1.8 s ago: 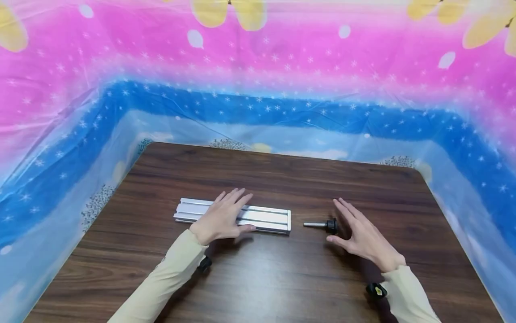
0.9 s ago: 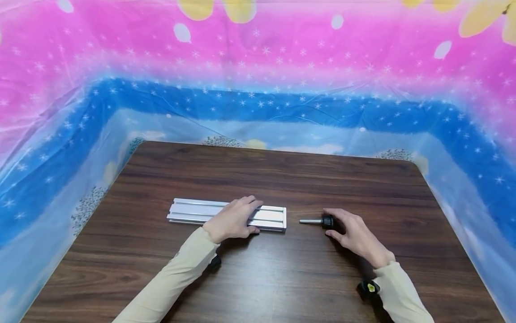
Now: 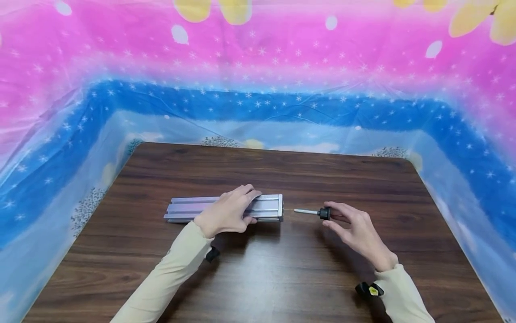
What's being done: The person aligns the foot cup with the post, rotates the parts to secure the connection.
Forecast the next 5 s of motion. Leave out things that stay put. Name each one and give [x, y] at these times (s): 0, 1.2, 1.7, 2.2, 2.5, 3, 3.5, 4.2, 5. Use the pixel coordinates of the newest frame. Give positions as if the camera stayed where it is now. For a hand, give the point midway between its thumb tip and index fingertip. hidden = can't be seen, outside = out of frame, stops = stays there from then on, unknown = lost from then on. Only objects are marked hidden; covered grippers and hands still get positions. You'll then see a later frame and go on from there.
black foot cup with threaded stem: [318, 213] [301, 209] stops
right hand: [317, 212] [302, 205] [304, 211] [302, 210] [302, 209] [304, 206] [302, 205] [304, 206] [312, 212]

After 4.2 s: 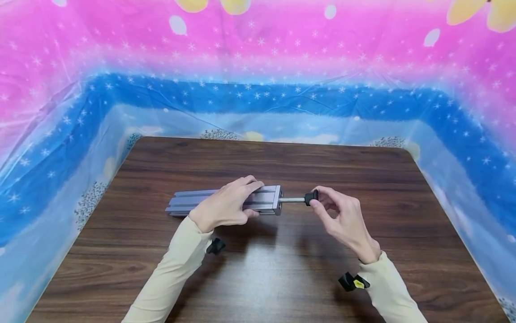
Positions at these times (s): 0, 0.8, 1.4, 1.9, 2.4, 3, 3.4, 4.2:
black foot cup with threaded stem: [304, 198] [304, 202] [305, 202] [305, 200] [304, 201] [307, 209] stops
right hand: [305, 196] [313, 202] [308, 202] [309, 197] [308, 198] [304, 206] [305, 210] [306, 210]

